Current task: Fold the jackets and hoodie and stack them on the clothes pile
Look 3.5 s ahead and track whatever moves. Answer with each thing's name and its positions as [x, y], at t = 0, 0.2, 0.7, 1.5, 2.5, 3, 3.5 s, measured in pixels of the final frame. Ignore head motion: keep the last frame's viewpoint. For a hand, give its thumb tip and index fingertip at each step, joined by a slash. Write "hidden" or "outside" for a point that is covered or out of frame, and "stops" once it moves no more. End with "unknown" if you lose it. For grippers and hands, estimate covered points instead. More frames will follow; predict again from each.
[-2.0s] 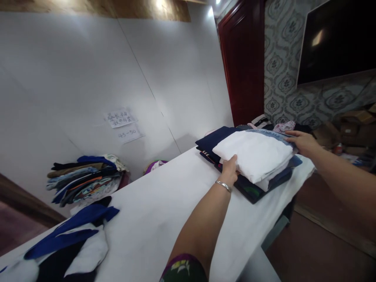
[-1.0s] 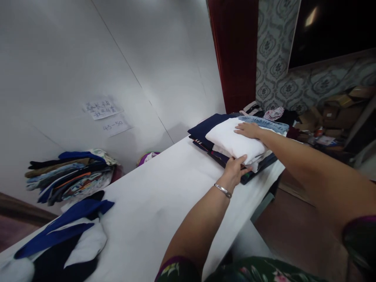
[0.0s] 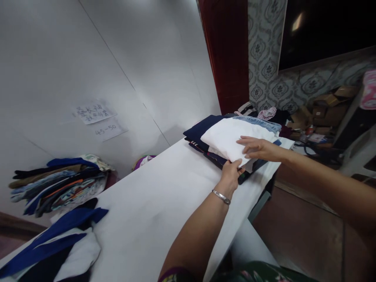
folded white hoodie: [237, 139] [236, 138] [236, 139] [237, 141] [219, 154] stops
blue and white track jacket: [50, 239] [50, 239] [50, 239] [50, 239] [50, 239] [50, 239] outside
left hand: [243, 159]/[239, 156] [242, 159]/[238, 156] [243, 161]/[238, 156] [238, 159]/[234, 157] [226, 191]/[227, 190] [134, 244]/[136, 238] outside
right hand: [245, 158]/[245, 157] [242, 157]/[245, 158] [244, 158]/[243, 158] [268, 124]/[263, 127] unknown

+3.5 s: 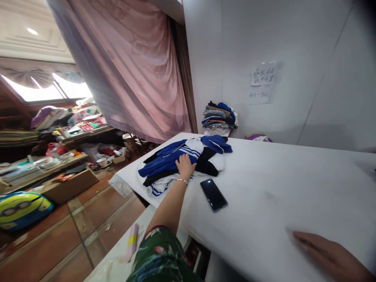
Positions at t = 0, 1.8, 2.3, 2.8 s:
blue and white track jacket: [179, 155] [351, 210] [334, 226] [333, 236]
left hand: [194, 163]/[190, 155] [278, 184]/[276, 182] [258, 194]/[255, 194] [252, 185]/[248, 187]

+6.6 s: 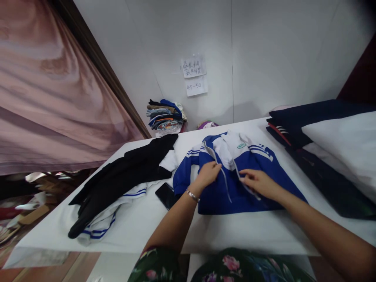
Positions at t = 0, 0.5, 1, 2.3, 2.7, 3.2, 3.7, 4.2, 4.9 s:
blue and white track jacket: [235, 176] [234, 176] [236, 179] [233, 172] [233, 170] [236, 174] [236, 169] [236, 168] [225, 170]
left hand: [221, 168]/[218, 175] [232, 156]/[233, 157] [232, 141]/[228, 141] [256, 159]/[257, 160] [265, 153]/[272, 155] [267, 153]/[268, 149] [286, 188]/[274, 183] [277, 197]/[276, 190] [244, 194]/[236, 191]
right hand: [241, 181]/[237, 179] [278, 179]/[277, 175] [281, 184]/[277, 179] [275, 187]/[267, 180] [277, 190]/[283, 171] [301, 151]/[293, 152] [306, 130]/[310, 123] [304, 126]/[315, 118] [246, 103]/[250, 87]

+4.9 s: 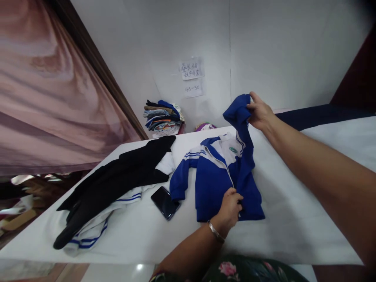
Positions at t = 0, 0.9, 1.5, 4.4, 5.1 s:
blue and white track jacket: [223, 174] [234, 175] [234, 183] [224, 181] [227, 181]
left hand: [243, 199]/[235, 195] [295, 204]/[288, 201] [238, 141]/[238, 139] unknown

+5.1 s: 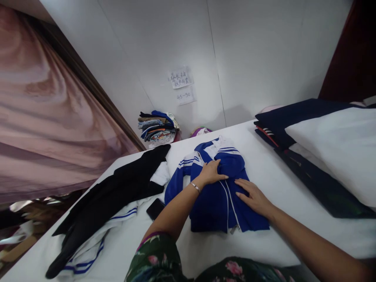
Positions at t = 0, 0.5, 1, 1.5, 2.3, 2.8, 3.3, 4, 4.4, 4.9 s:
left hand: [227, 177]/[222, 163] [230, 178]/[234, 180] [235, 189]/[229, 194] [240, 159]/[237, 153] [238, 156]/[229, 152] [221, 147]/[220, 149] unknown
right hand: [237, 192]/[233, 182] [246, 180]/[245, 170] [246, 178]/[247, 168] [240, 187]/[240, 170] [238, 200]/[234, 198] [236, 208]/[237, 209] [235, 205]/[232, 204] [237, 206]/[232, 205] [237, 202]/[233, 200] [231, 180]/[227, 179]

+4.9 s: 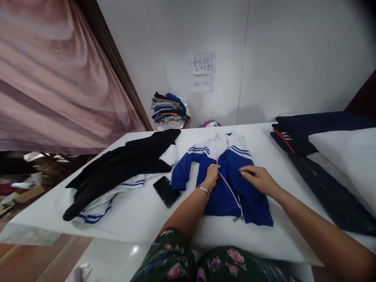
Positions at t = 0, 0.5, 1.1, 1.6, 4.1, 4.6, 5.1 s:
left hand: [220, 167]/[219, 168] [224, 169]/[223, 170] [224, 168]/[223, 169] [243, 181]/[239, 174] unknown
right hand: [242, 172]/[237, 171] [226, 160]/[229, 156] [238, 156]/[236, 156] [235, 154]/[234, 154] [210, 158]/[208, 154] [218, 131]/[219, 127] [219, 108]/[220, 104]

